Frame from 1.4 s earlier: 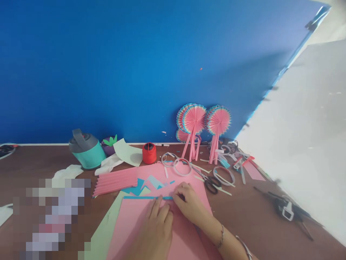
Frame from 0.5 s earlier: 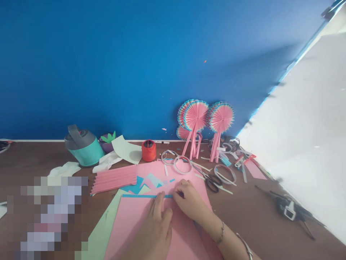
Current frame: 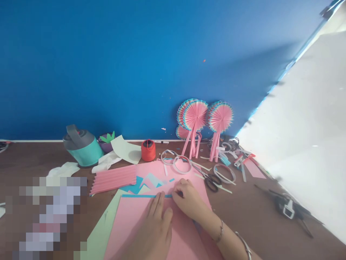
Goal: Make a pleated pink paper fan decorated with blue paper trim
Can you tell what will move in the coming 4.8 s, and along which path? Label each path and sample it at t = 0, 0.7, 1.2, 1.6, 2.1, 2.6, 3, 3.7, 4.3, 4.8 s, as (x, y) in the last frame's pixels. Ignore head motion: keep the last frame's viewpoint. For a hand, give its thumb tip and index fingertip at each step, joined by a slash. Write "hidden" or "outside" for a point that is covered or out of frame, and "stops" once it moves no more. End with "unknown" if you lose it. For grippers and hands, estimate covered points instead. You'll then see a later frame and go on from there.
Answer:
pink paper sheet with blue trim: (147, 231) (147, 231) (147, 231) (147, 231) (147, 231) (147, 231) (147, 231) (159, 231) (160, 234) (159, 235)
blue paper strip: (174, 196) (173, 196) (176, 196) (176, 196) (177, 197) (179, 196) (179, 195) (181, 192) (183, 192) (186, 191)
left hand: (166, 222)/(170, 214) (163, 223)/(171, 214) (163, 223)/(171, 211) (162, 223)/(171, 211) (161, 223)/(171, 210) (159, 226)/(170, 212) (159, 224)/(170, 214) (161, 209)/(169, 190) (174, 194)/(177, 198) (175, 193)/(177, 198)
right hand: (178, 193)/(180, 200) (179, 194)/(180, 201) (180, 190)/(186, 199) (182, 191)/(187, 200) (183, 192)/(185, 199) (188, 193)/(189, 198) (184, 192)/(188, 199) (184, 191)/(184, 195) (183, 193)/(178, 195) (183, 192)/(180, 197)

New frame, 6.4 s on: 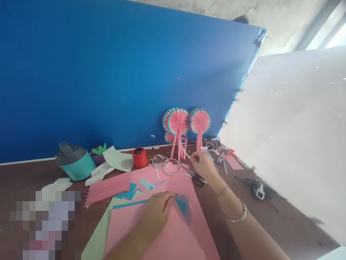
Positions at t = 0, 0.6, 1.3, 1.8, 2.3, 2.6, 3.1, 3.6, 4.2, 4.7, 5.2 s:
pink paper sheet with blue trim: (149, 233) (161, 215) stops
pale green paper strip: (187, 155) (158, 193) (164, 176) (152, 201) (146, 195) (148, 183) (147, 175) (148, 174) (149, 175) (149, 175) (153, 173)
left hand: (169, 198)/(177, 197) (140, 178)/(142, 174) (155, 168)/(156, 175) (136, 152)/(138, 152) (142, 195)/(143, 197) (139, 192)/(137, 198) (138, 190)/(135, 199) (137, 192)/(135, 198) (135, 194)/(136, 197) (133, 196)/(135, 193) (148, 201)/(154, 189)
right hand: (192, 160)/(190, 162) (170, 200)/(170, 199) (170, 178)/(175, 180) (162, 206)/(165, 204) (166, 197)/(164, 198) (167, 192)/(164, 194) (168, 189)/(165, 188) stops

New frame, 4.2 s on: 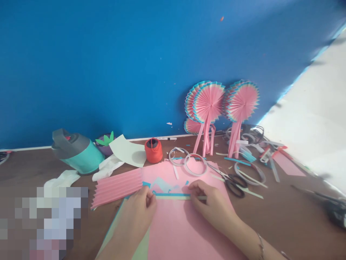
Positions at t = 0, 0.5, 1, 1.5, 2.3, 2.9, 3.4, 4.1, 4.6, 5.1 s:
pink paper sheet with blue trim: (183, 231) (183, 231) (183, 231) (183, 231) (183, 231) (183, 231) (188, 237) (189, 243) (191, 256) outside
pale green paper strip: (174, 198) (176, 198) (186, 200) (190, 200) (203, 217) (204, 237) hidden hidden hidden hidden
pale green paper strip: hidden hidden hidden hidden hidden hidden (219, 171) (218, 167) (215, 171) (231, 193)
left hand: (149, 197)/(150, 203) (147, 200)/(149, 196) (167, 214)/(174, 197) (175, 223)/(180, 198) (176, 223)/(178, 198) (173, 223)/(172, 199) (170, 222)/(171, 199) (186, 255)/(195, 231) (191, 254)/(199, 240) outside/(195, 244)
right hand: (194, 197)/(188, 191) (195, 197)/(187, 193) (195, 198)/(187, 192) (198, 199)/(188, 193) (205, 187)/(201, 182) (191, 193)/(200, 173) (230, 172)/(225, 173) (224, 171)/(223, 173) (218, 176)/(214, 175) (224, 187)/(223, 190)

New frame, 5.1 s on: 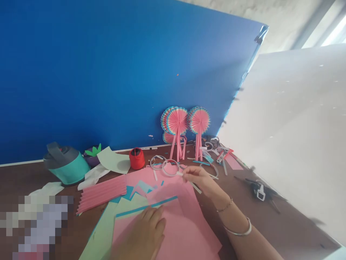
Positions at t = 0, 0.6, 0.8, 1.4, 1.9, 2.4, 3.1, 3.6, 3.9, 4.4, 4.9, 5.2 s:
pink paper sheet with blue trim: (159, 235) (159, 235) (159, 235) (159, 235) (159, 235) (159, 235) (162, 239) (162, 239) (154, 226) (145, 211) (159, 213) (159, 217)
pale green paper strip: (148, 209) (148, 209) (148, 209) (148, 209) (148, 209) (148, 209) (148, 211) (141, 210) (130, 223) (125, 236) (156, 240) (155, 236)
pale green paper strip: (189, 181) (171, 201) (171, 201) (172, 201) (173, 201) (173, 201) (169, 194) (178, 176) hidden hidden hidden hidden
thin white tape roll: (171, 168) (171, 168) (171, 168) (171, 168) (171, 168) (171, 168) (171, 168) (171, 168) (171, 168) (167, 160) (170, 170) (160, 176)
left hand: (165, 235)/(166, 224) (164, 232)/(165, 222) (164, 230)/(166, 223) (165, 229)/(171, 213) (164, 230)/(169, 218) (163, 229)/(167, 223) (158, 202)/(158, 205) (152, 198)/(150, 206) (140, 186)/(139, 190) (123, 197)/(116, 197) (126, 229)/(120, 211) (135, 199)/(136, 187)
right hand: (183, 176)/(183, 179) (178, 198)/(180, 201) (177, 199)/(180, 201) (178, 200)/(181, 201) (184, 198)/(184, 201) (183, 199)/(184, 201) (172, 193)/(171, 197) (177, 181)/(177, 186) (186, 174)/(182, 174) (172, 168)/(168, 168) (174, 174)/(172, 178) (166, 179)/(161, 179)

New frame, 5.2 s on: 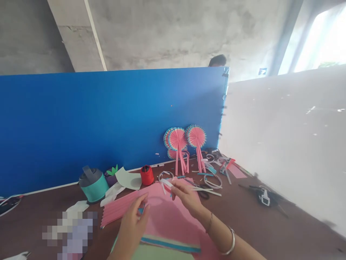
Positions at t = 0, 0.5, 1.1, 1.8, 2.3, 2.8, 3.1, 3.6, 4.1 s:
thin white tape roll: (167, 186) (169, 196) (166, 200) (182, 187) (189, 189) (188, 187) (190, 185) (198, 172) (199, 180)
white tape strip: hidden hidden (155, 201) (156, 192) (164, 192) (163, 192) (162, 190) (150, 185) (149, 180)
left hand: (148, 205)/(148, 196) (161, 214)/(166, 201) (153, 204)/(154, 206) (133, 192)/(127, 190) (140, 188)/(134, 186) (138, 190)/(131, 190) (138, 192)/(129, 191) (129, 182)/(127, 178) (135, 172)/(132, 167)
right hand: (171, 186)/(168, 188) (167, 206)/(169, 212) (168, 212)/(168, 218) (182, 190)/(181, 196) (192, 194)/(196, 203) (191, 191)/(191, 199) (191, 188)/(191, 196) (199, 170)/(196, 164) (176, 195)/(174, 194)

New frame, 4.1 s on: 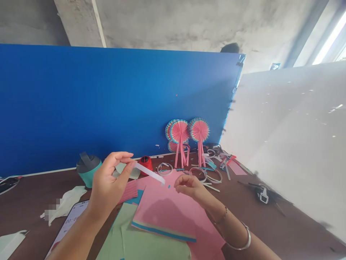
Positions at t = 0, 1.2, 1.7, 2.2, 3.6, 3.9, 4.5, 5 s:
pink paper sheet with blue trim: (166, 209) (166, 209) (166, 209) (166, 209) (166, 209) (166, 209) (166, 209) (172, 215)
white tape strip: (149, 172) (165, 185) (166, 190) (166, 189) (166, 189) (165, 189) (166, 189) (170, 190)
left hand: (134, 162)/(131, 157) (147, 180)/(145, 177) (145, 186)/(146, 181) (145, 186)/(147, 181) (145, 187)/(148, 180) (146, 185)/(149, 180) (145, 186)/(147, 184) (164, 205)/(168, 197)
right hand: (176, 188)/(173, 187) (184, 191)/(184, 192) (187, 194)/(184, 188) (187, 193)/(184, 187) (188, 195)/(183, 187) (187, 196)/(182, 187) (191, 195)/(186, 187) (190, 197)/(187, 192)

